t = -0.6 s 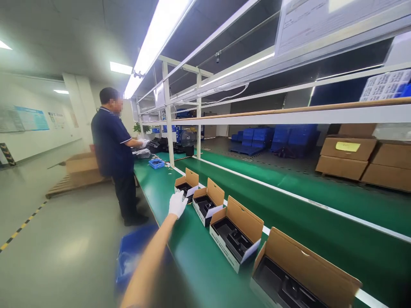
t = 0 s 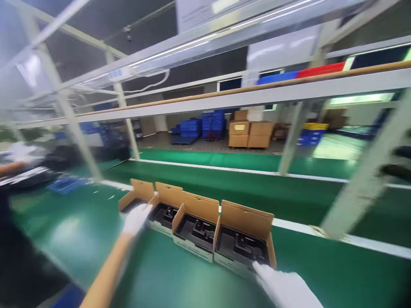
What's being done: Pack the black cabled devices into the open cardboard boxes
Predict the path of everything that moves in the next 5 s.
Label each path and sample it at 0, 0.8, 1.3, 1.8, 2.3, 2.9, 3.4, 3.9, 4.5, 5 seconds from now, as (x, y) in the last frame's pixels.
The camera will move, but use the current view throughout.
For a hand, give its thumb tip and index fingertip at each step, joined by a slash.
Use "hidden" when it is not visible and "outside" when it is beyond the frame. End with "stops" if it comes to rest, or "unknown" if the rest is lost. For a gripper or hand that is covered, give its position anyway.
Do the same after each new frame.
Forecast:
black cabled device: hidden outside outside hidden hidden hidden hidden outside (409, 290) outside
open cardboard box: (245, 240) outside stops
open cardboard box: (196, 227) (300, 251) (295, 249) stops
open cardboard box: (166, 210) (248, 233) (241, 233) stops
open cardboard box: (136, 199) (197, 221) (196, 227) stops
left hand: (153, 210)/(151, 208) (310, 283)/(287, 252) outside unknown
right hand: (270, 277)/(262, 272) outside unknown

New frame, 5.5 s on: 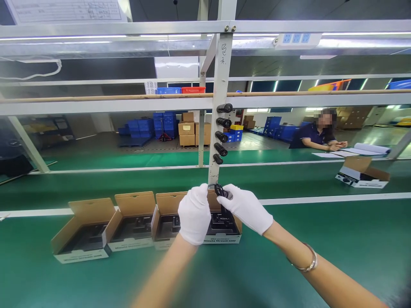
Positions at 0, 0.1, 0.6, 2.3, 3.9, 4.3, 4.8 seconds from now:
black cabled device: (220, 195) (219, 197) (224, 196) (224, 225) stops
black cabled device: hidden hidden hidden hidden hidden outside (185, 264)
open cardboard box: (222, 222) (222, 222) (222, 222) (217, 218) (219, 213) stops
left hand: (199, 194)/(203, 185) (201, 194)/(206, 185) (237, 212)/(222, 185) (225, 238)/(218, 234) outside outside (181, 241)/(191, 259)
right hand: (220, 198)/(222, 197) (220, 199)/(222, 199) (220, 196)/(222, 197) (308, 248)/(303, 249) unknown

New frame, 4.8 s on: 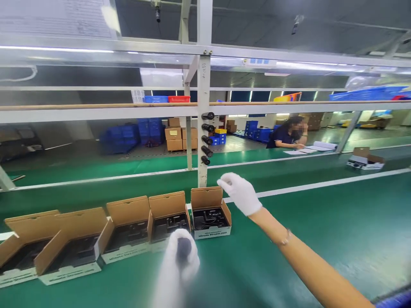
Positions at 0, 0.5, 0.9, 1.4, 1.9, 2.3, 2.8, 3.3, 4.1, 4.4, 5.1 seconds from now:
black cabled device: (184, 248) (178, 236) (188, 240) (193, 243) (196, 249) (198, 249) (198, 247) (195, 242) (174, 219) (171, 220) (163, 218)
left hand: (179, 230)/(188, 244) (175, 222)/(184, 237) (178, 220)/(192, 229) unknown
right hand: (221, 181)/(223, 183) (205, 162)/(209, 160) (191, 243)/(196, 238) (195, 248)/(190, 242) (199, 260)/(184, 241) (201, 261)/(186, 240) (200, 258)/(185, 238) (198, 249)/(185, 231) (180, 212)/(177, 213) (175, 219)/(173, 217) (168, 210)/(163, 203)

